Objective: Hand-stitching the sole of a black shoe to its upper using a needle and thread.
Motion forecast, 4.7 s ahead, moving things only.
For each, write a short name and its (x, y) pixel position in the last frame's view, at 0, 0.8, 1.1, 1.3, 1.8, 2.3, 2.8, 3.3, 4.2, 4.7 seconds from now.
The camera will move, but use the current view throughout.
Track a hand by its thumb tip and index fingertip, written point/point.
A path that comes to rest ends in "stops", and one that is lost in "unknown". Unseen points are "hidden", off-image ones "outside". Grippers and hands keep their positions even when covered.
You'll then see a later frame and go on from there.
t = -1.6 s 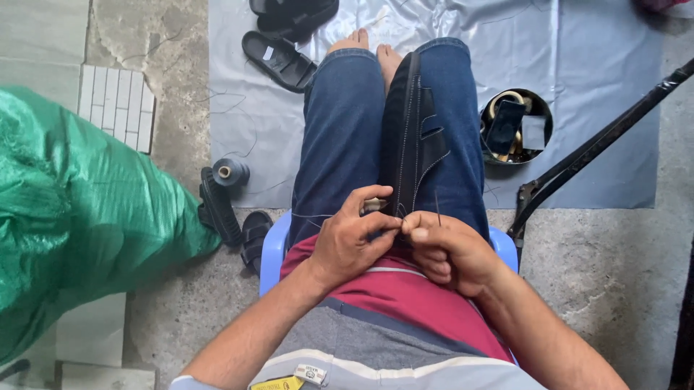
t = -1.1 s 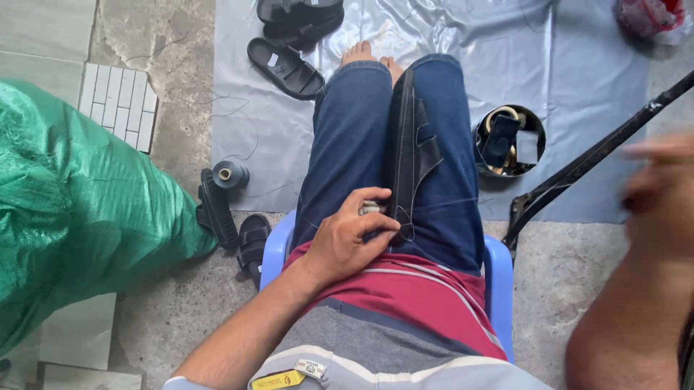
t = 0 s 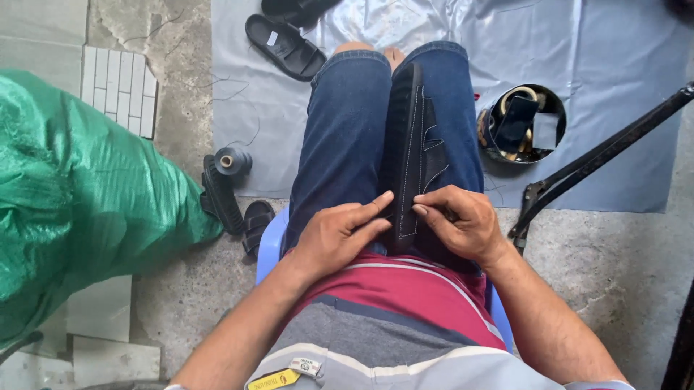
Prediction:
hooked stitching awl: (442, 212) (416, 216) (413, 209) (411, 210) (410, 208) (409, 207) (408, 205) (407, 204) (427, 209) (439, 211)
grey stitching thread: (407, 233) (376, 211) (310, 207) (310, 207) (310, 207) (310, 207) (310, 207) (379, 218) (433, 201) (428, 203)
left hand: (386, 228)/(391, 197) (347, 202)/(345, 166) (398, 233)/(400, 173) (397, 233)/(397, 173) (399, 232)/(399, 173) (405, 234)/(404, 176) (410, 231)/(408, 175) (344, 231)/(349, 230) (383, 216)/(417, 192) (409, 213)/(417, 209)
right hand: (418, 208)/(416, 201) (448, 230)/(420, 214) (446, 219)/(417, 209) (449, 218)/(416, 207) (447, 225)/(412, 208) (435, 221)/(418, 210) (426, 210)/(419, 203) (435, 218)/(418, 204) (484, 227)/(449, 201) (439, 231)/(433, 187)

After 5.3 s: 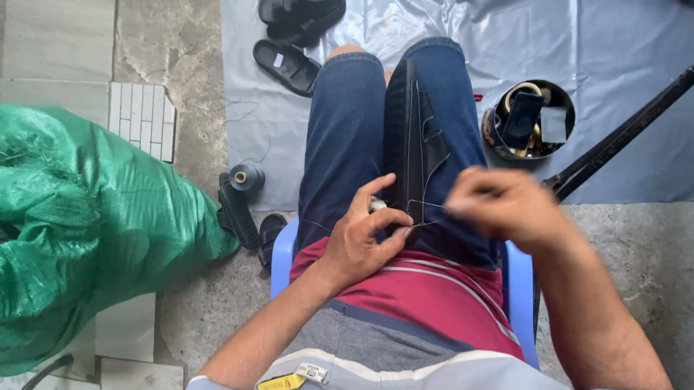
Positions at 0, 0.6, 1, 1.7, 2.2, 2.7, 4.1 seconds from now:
black sandal with white stitching: (411, 149) (410, 136) (403, 140) (442, 142) (430, 143) (412, 149) (399, 145)
grey stitching thread: (426, 206) (417, 215) (401, 215) (430, 214) (431, 217) (415, 218) (349, 204)
left hand: (408, 229)/(409, 223) (398, 221)/(401, 213) (382, 221)/(388, 209) (441, 235)/(419, 158) (436, 238)/(415, 168) (398, 233)/(389, 177) (294, 171)/(306, 181)
right hand: (466, 192)/(475, 208) (426, 203)/(424, 193) (402, 186)/(400, 179) (441, 188)/(440, 180) (439, 189)/(438, 182) (414, 187)/(412, 180) (431, 218)/(422, 192)

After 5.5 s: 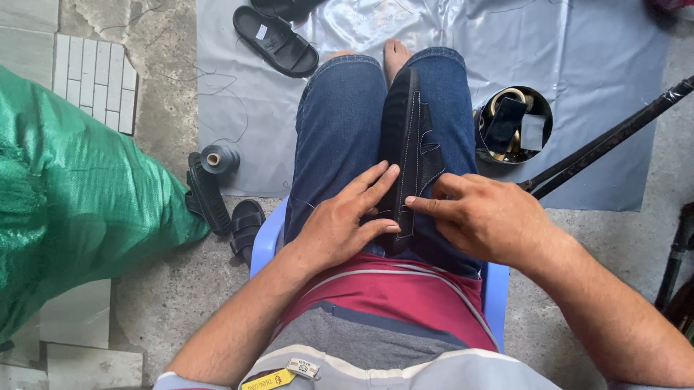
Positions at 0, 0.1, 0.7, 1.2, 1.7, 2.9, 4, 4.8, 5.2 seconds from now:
hooked stitching awl: hidden hidden (414, 207) (408, 205) (402, 204) (451, 214) (462, 218) (482, 222) (490, 224)
grey stitching thread: (309, 204) (309, 204) (309, 204) (309, 204) (384, 215) (428, 209) (423, 212) (427, 215) (424, 219)
left hand: (395, 228)/(396, 167) (399, 227)/(400, 167) (408, 229)/(406, 167) (412, 229)/(410, 168) (363, 226)/(368, 219) (407, 228)/(411, 185) (410, 214)/(416, 206) (398, 243)/(398, 237) (357, 290)/(354, 257)
right hand: (444, 221)/(407, 204) (444, 224)/(409, 206) (441, 217)/(422, 207) (436, 216)/(426, 209) (433, 215)/(419, 206) (474, 230)/(450, 186) (435, 222)/(433, 234) (535, 188)/(537, 177) (479, 210)/(465, 188)

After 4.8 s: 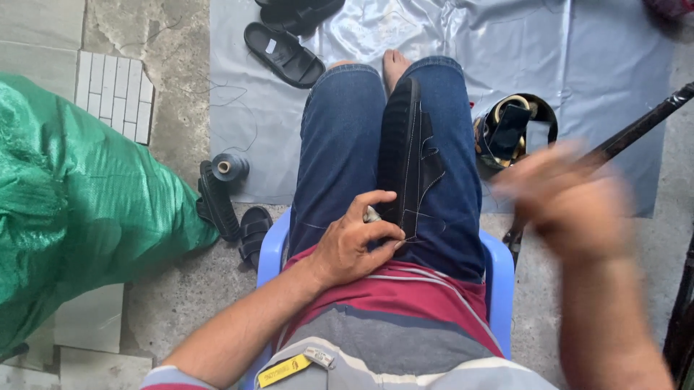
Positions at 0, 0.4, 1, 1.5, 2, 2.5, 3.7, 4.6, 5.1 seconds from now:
hooked stitching awl: (481, 224) (490, 226) (426, 198) (437, 194) (444, 201) (456, 237) hidden hidden (407, 200)
grey stitching thread: (428, 218) (426, 222) (388, 216) (389, 227) (410, 239) (362, 210) (309, 209) stops
left hand: (400, 245)/(399, 238) (360, 290)/(358, 259) (357, 246)/(365, 214) (364, 272)/(381, 283) (389, 220)/(393, 197) (303, 192)/(317, 194) (400, 225)/(400, 167) (411, 226)/(410, 171) (413, 226)/(411, 169)
right hand: (534, 190)/(536, 180) (480, 212)/(465, 191) (418, 202)/(412, 195) (410, 197)/(410, 189) (417, 195)/(415, 190) (439, 242)/(437, 227) (449, 211)/(416, 199) (436, 212)/(423, 203) (425, 210)/(420, 202)

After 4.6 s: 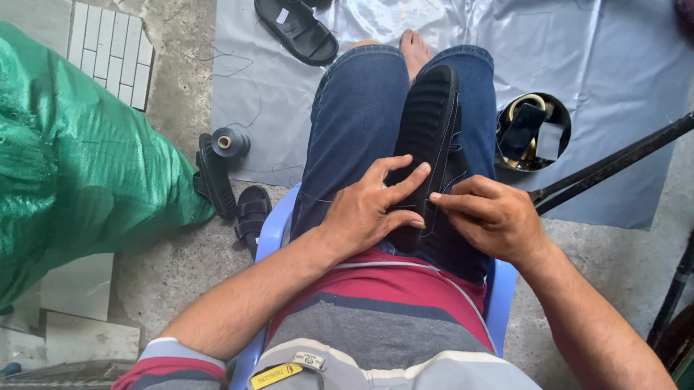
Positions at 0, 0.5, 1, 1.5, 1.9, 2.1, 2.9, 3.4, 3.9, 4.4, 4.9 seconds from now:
black sandal with white stitching: (427, 155) (428, 155) (428, 159) (428, 157) (426, 167) (432, 174) (435, 182) (431, 177) (429, 180) (428, 170) (426, 161)
hooked stitching awl: hidden (420, 198) (416, 199) (413, 198) (425, 209) (433, 215) (463, 240) (433, 216) (442, 209) (451, 201) (461, 192)
grey stitching thread: (316, 197) (316, 197) (387, 212) (408, 204) (416, 210) (421, 215) (439, 229) (424, 223) (497, 214) hidden hidden
left hand: (423, 226)/(428, 168) (425, 226)/(430, 167) (357, 221)/(361, 219) (399, 209)/(412, 183) (392, 213)/(442, 183) (417, 217)/(441, 188) (427, 231)/(429, 226) (419, 237)/(419, 230) (411, 236)/(412, 232) (380, 217)/(390, 202) (404, 241)/(405, 184)
right hand: (449, 212)/(436, 202) (438, 210)/(433, 201) (443, 213)/(434, 206) (441, 213)/(430, 205) (453, 227)/(427, 200) (502, 217)/(477, 183) (447, 239)/(453, 248) (427, 228)/(434, 232) outside (443, 207)/(441, 196) (434, 186)/(435, 177)

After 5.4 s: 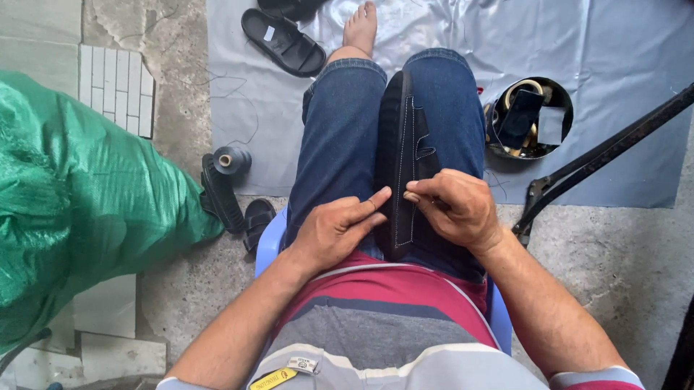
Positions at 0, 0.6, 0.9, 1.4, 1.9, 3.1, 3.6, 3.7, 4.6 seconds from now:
hooked stitching awl: (436, 202) (445, 216) (407, 204) (406, 204) hidden (397, 197) (397, 198) (396, 200) (463, 205)
grey stitching thread: hidden (332, 199) (304, 192) (304, 192) (304, 192) (378, 204) (385, 199) (389, 204) (428, 201)
left hand: (380, 220)/(387, 192) (261, 168)/(265, 180) (389, 226)/(389, 169) (389, 222)/(388, 166) (395, 223)/(395, 172) (362, 212)/(370, 200) (378, 202)/(389, 188) (380, 207)/(388, 181) (407, 206)/(414, 200)
right hand: (408, 192)/(410, 188) (463, 221)/(440, 191) (439, 216)/(408, 201) (439, 212)/(406, 197) (433, 220)/(409, 198) (427, 212)/(416, 201) (424, 211)/(410, 202) (423, 211)/(409, 202) (443, 222)/(434, 167)

